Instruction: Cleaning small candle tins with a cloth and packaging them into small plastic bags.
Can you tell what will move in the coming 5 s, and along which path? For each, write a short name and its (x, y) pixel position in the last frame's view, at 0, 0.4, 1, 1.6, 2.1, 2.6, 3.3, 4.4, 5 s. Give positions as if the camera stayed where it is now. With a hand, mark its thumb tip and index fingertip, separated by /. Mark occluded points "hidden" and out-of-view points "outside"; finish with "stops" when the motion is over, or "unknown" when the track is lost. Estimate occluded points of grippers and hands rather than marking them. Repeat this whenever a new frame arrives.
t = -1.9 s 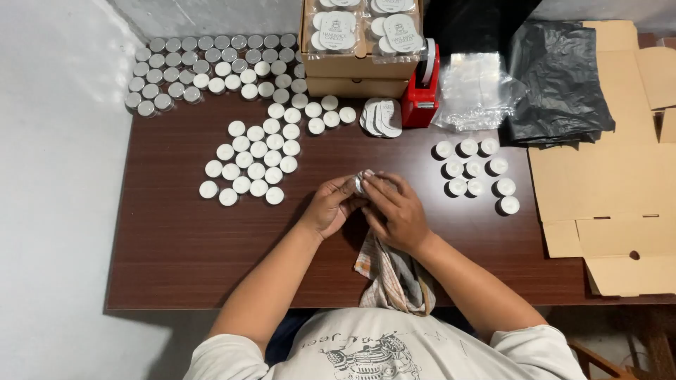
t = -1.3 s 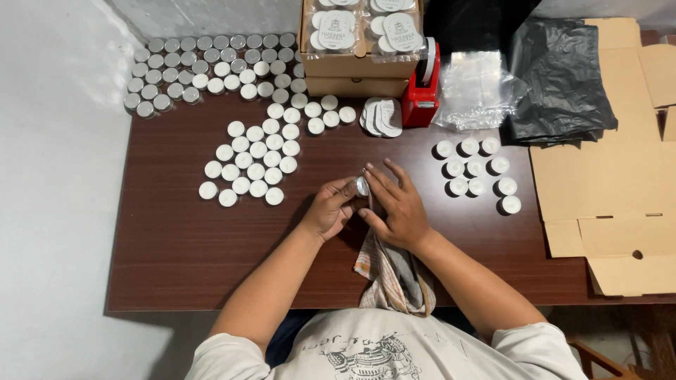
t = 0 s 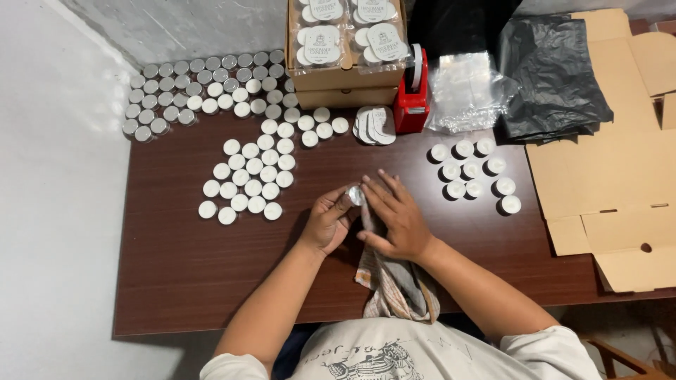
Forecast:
striped cleaning cloth: (396, 280) (395, 278) (394, 278) (395, 279) (394, 280) (390, 266) (393, 273) stops
small candle tin: (354, 196) (355, 198) (351, 197) (354, 195) (352, 194) (344, 190) (365, 205) (365, 211) (367, 211)
left hand: (350, 194)/(358, 183) (362, 191)/(367, 192) (355, 192)/(361, 187) (355, 190)/(361, 185) (353, 189)/(360, 183) (333, 189)/(349, 178) (367, 206)/(371, 191) (368, 212)/(370, 202) (371, 214)/(371, 197)
right hand: (355, 235)/(359, 186) (350, 234)/(355, 180) (349, 245)/(353, 190) (356, 240)/(359, 188) (352, 246)/(356, 191) (396, 202)/(383, 189) (376, 211)/(370, 201) (377, 206)/(370, 200) (372, 213)/(366, 208)

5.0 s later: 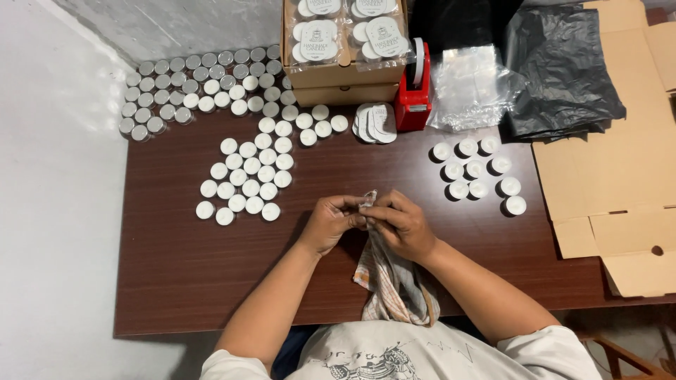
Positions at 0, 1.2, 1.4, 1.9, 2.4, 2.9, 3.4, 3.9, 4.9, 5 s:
small candle tin: (365, 213) (354, 193) (355, 198) (351, 196) (350, 193) (359, 200) (360, 200) (361, 199) (348, 201) (350, 201)
left hand: (370, 216)/(370, 199) (354, 199)/(352, 183) (359, 200)/(359, 186) (351, 197)/(356, 184) (349, 192)/(353, 181) (362, 199)/(364, 187) (364, 200)/(367, 187) (362, 203)/(363, 191) (335, 196)/(356, 188) (337, 198)/(358, 189)
right hand: (371, 216)/(364, 211) (356, 232)/(354, 194) (353, 228)/(354, 183) (356, 233)/(357, 188) (351, 245)/(352, 194) (354, 237)/(357, 184) (350, 234)/(360, 178) (354, 229)/(364, 175) (384, 212)/(377, 190) (377, 216)/(375, 191)

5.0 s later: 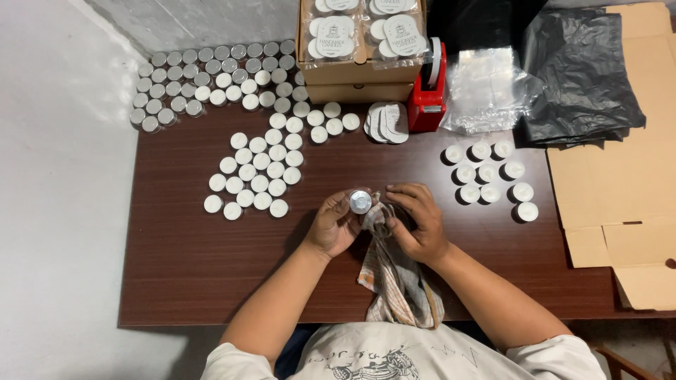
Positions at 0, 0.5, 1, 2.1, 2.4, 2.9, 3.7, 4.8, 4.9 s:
striped cleaning cloth: (398, 274) (400, 278) (400, 275) (398, 284) (401, 280) (401, 285) (397, 303) stops
small candle tin: (360, 202) (376, 209) (377, 207) (372, 201) (377, 207) (375, 202) (367, 205) (365, 204) (365, 197)
left hand: (347, 198)/(368, 189) (371, 209)/(381, 195) (374, 207)/(381, 194) (366, 197)/(376, 192) (376, 203)/(384, 197) (370, 193)/(381, 190) (359, 184)/(376, 193) (363, 190)/(375, 199) (359, 187)/(370, 184)
right hand: (387, 218)/(387, 192) (390, 205)/(386, 200) (392, 200)/(387, 196) (379, 207)/(376, 204) (391, 195)/(388, 192) (379, 207)/(377, 205) (373, 213)/(368, 215) (381, 208)/(376, 210) (377, 211)/(371, 208)

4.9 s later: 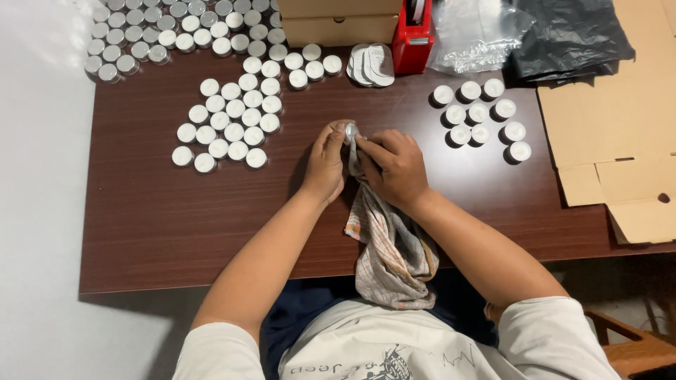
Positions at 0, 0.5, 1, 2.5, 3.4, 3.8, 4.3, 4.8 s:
striped cleaning cloth: (392, 243) (392, 237) (393, 244) (392, 224) (389, 228) (389, 223) (390, 221) (397, 225)
small candle tin: (350, 133) (350, 125) (351, 129) (485, 152) stops
small candle tin: (269, 122) (269, 122) (269, 122) (269, 122) (269, 122) (274, 120) (297, 128) (348, 141)
left hand: (343, 125)/(355, 124) (347, 127)/(350, 114) (349, 127)/(354, 112) (380, 152)/(371, 125) (363, 149)/(364, 129) (281, 130)/(272, 118) (300, 139)/(293, 133) (340, 123)/(361, 137)
right hand: (363, 148)/(357, 143) (362, 147)/(361, 123) (349, 163)/(357, 120) (458, 147)/(473, 134) (376, 148)/(369, 137) (381, 149)/(373, 138) (382, 149)/(392, 149) (431, 126)/(406, 127)

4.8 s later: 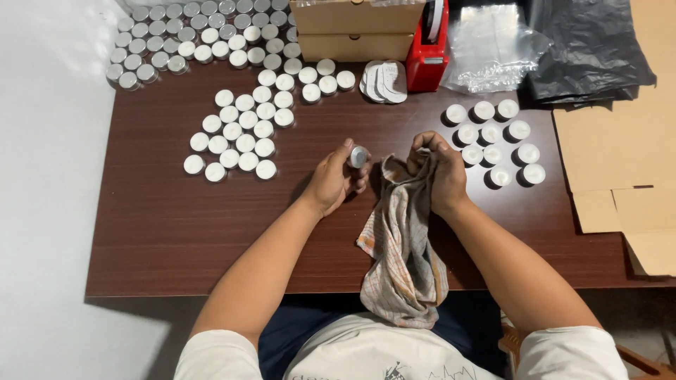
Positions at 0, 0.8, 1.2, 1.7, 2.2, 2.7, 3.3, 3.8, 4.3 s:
striped cleaning cloth: (404, 245) (404, 264) (403, 266) (404, 265) (402, 266) (402, 267) (402, 268) (402, 272) (400, 274)
small candle tin: (357, 157) (364, 172) (364, 172) (361, 172) (356, 169) (351, 165) (349, 165) (353, 164) (357, 166)
left hand: (350, 141)/(370, 155) (360, 154)/(376, 167) (365, 149)/(385, 161) (350, 150)/(370, 167) (347, 146)/(367, 165) (347, 142)/(361, 162) (341, 142)/(364, 162) (344, 145)/(366, 164) (348, 146)/(364, 171)
right hand: (441, 147)/(416, 146) (376, 162)/(371, 159) (371, 170)/(361, 175) (374, 165)/(366, 162) (371, 169)/(364, 158) (377, 174)/(361, 153) (375, 180)/(354, 165) (373, 187)/(351, 175) (367, 184)/(342, 173)

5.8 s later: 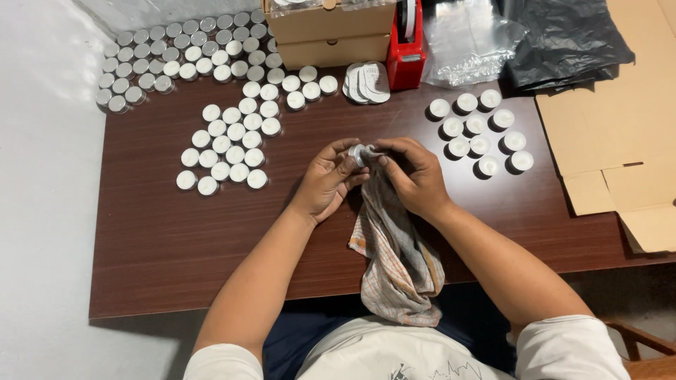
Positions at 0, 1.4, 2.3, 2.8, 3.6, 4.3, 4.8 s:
striped cleaning cloth: (395, 249) (396, 256) (395, 258) (396, 254) (397, 256) (396, 266) (395, 264)
small candle tin: (358, 156) (366, 169) (362, 169) (366, 167) (357, 160) (347, 152) (350, 155)
left hand: (352, 158)/(356, 141) (373, 174)/(370, 154) (372, 177)/(367, 154) (374, 177)/(368, 152) (366, 171)/(363, 146) (352, 161)/(352, 142) (352, 160)/(356, 144)
right hand: (382, 157)/(376, 143) (384, 159)/(364, 160) (379, 168)/(360, 168) (385, 159)/(366, 156) (370, 172)/(358, 151) (352, 209)/(347, 156) (352, 197)/(350, 144)

